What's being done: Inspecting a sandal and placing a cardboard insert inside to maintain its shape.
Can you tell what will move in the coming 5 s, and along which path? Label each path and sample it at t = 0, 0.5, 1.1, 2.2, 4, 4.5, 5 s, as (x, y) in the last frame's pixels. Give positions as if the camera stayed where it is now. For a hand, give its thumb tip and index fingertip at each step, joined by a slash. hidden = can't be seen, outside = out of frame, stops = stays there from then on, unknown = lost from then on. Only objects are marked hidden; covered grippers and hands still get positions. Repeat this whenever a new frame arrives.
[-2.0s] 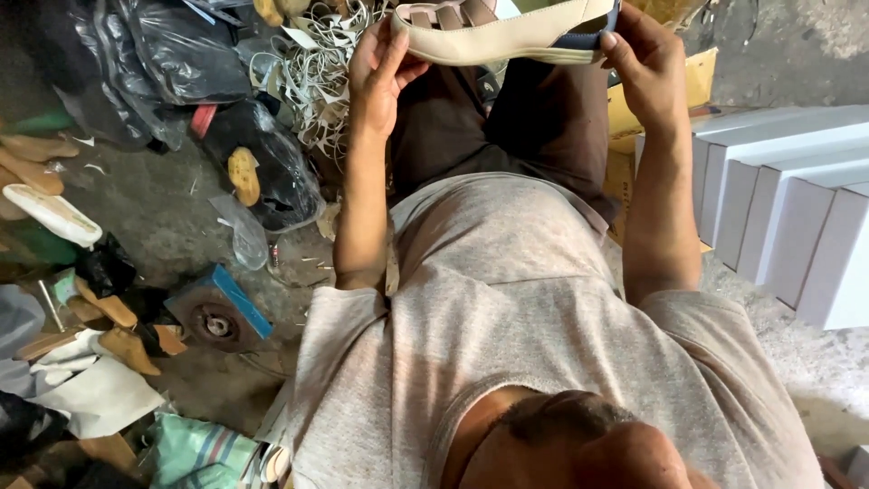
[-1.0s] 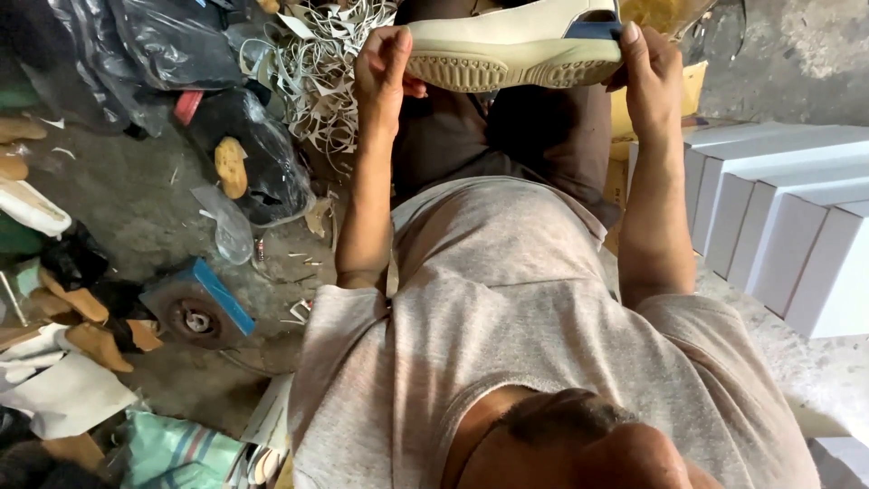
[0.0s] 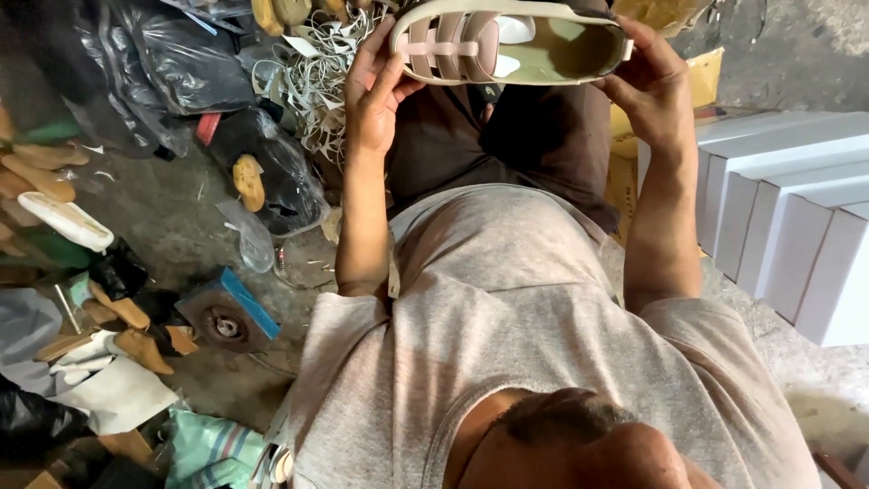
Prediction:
beige sandal with pink straps and navy heel: (511, 43) (516, 47) (498, 41) (469, 67) hidden hidden hidden
left hand: (398, 61)/(388, 21) (407, 84)/(397, 35) (388, 51)/(389, 19) (375, 31)/(378, 6) (407, 91)/(410, 75) (399, 89)/(403, 94) (397, 76)/(401, 69)
right hand: (595, 78)/(612, 23) (601, 82)/(633, 50) (588, 76)/(604, 29) (567, 118)/(555, 95) unknown

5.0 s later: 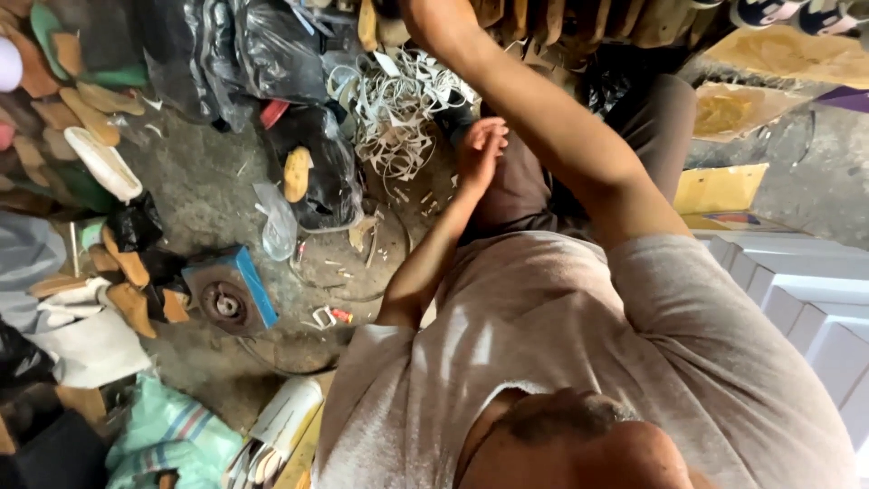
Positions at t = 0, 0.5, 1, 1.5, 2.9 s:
beige sandal with pink straps and navy heel: hidden (557, 118) (621, 89) (637, 97) (640, 109)
left hand: (496, 130)/(499, 124) (415, 87)/(464, 60) (524, 72)/(524, 40) (544, 87)/(541, 45) (524, 100)/(526, 48)

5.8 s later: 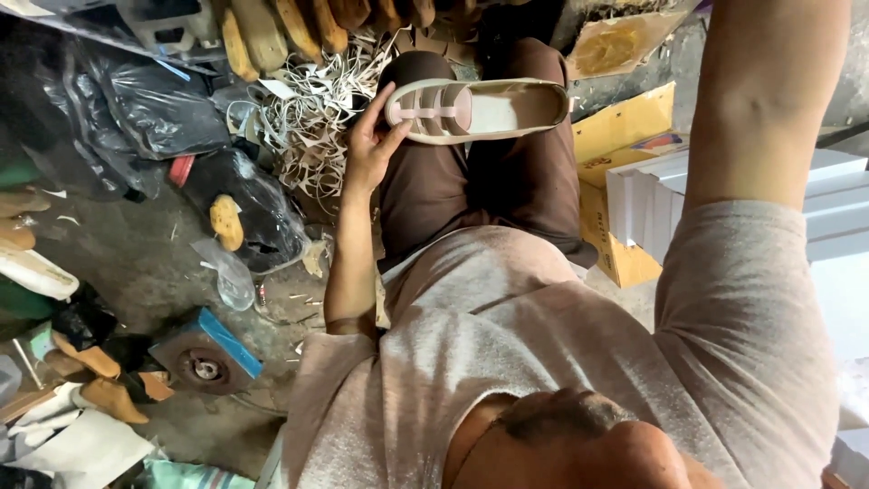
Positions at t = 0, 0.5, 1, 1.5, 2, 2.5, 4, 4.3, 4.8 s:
beige sandal with pink straps and navy heel: (477, 110) (476, 139) (445, 221) (445, 221) (445, 221) (466, 201) (469, 157) (471, 143) (473, 144)
olive-tan cardboard insole insert: hidden hidden (657, 70) (483, 109) (456, 111) (523, 101) hidden hidden hidden
left hand: (407, 123)/(392, 84) (406, 124)/(391, 85) (389, 98)/(384, 71) (396, 109)/(401, 98) (394, 101)/(393, 86) (432, 101)/(424, 116) (406, 110)/(403, 102) stops

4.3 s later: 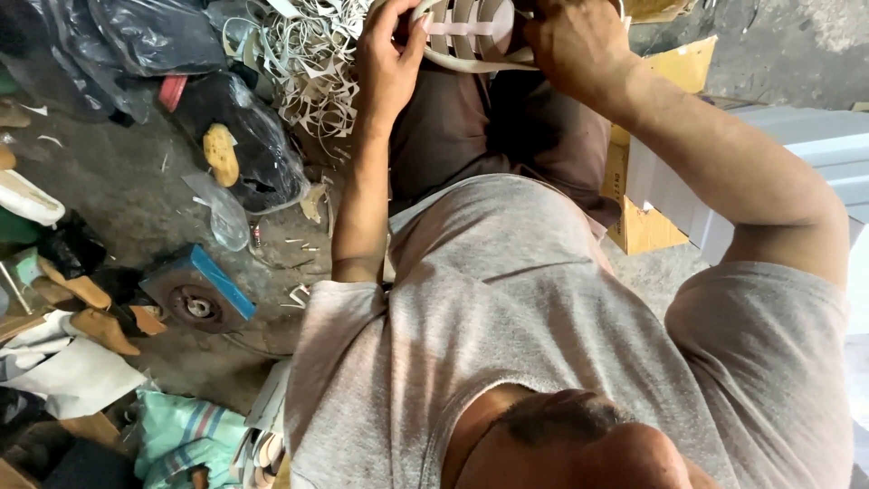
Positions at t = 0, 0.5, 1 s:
beige sandal with pink straps and navy heel: (508, 33) (509, 35) (513, 50)
right hand: (540, 35)/(533, 38) (506, 43)/(520, 44) (533, 34)/(532, 32)

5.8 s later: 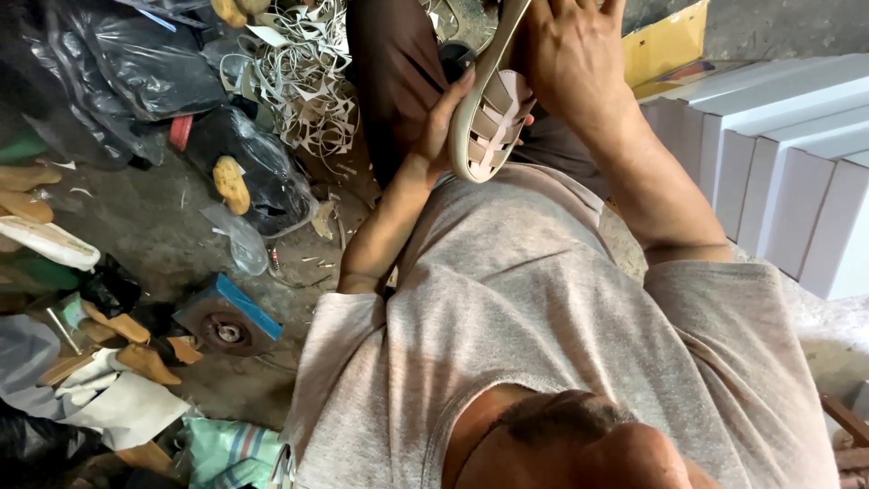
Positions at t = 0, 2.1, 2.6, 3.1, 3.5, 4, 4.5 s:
beige sandal with pink straps and navy heel: (500, 84) (490, 76) (473, 53) (480, 66) (487, 66) (487, 51) (496, 56)
olive-tan cardboard insole insert: hidden (522, 67) (496, 55) (499, 57) (500, 59) (503, 60) hidden
left hand: (473, 71)/(525, 84) (408, 31)/(482, 57) (387, 49)/(443, 46) (398, 60)/(440, 54) (405, 51)/(445, 35) (411, 50)/(452, 38) (422, 56)/(459, 40)

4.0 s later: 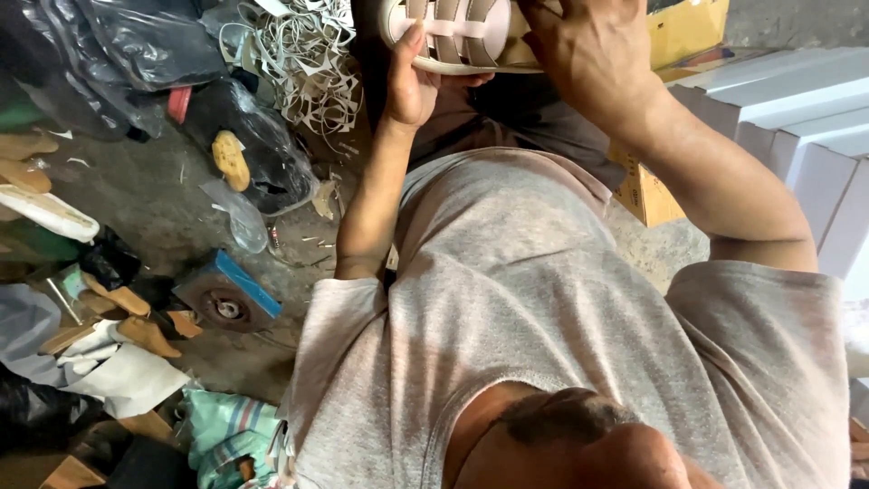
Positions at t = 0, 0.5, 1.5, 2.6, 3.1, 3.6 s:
beige sandal with pink straps and navy heel: (502, 33) (511, 38) (511, 32) (485, 23) (492, 24) (491, 5)
olive-tan cardboard insole insert: (519, 43) hidden hidden (516, 23) (527, 21) hidden
left hand: (421, 28)/(465, 16) (433, 35)/(473, 18) (431, 38)/(477, 41) (394, 27)/outside (397, 67)/outside outside
right hand: (544, 19)/outside (535, 22)/(548, 17) (550, 18)/(539, 10) unknown

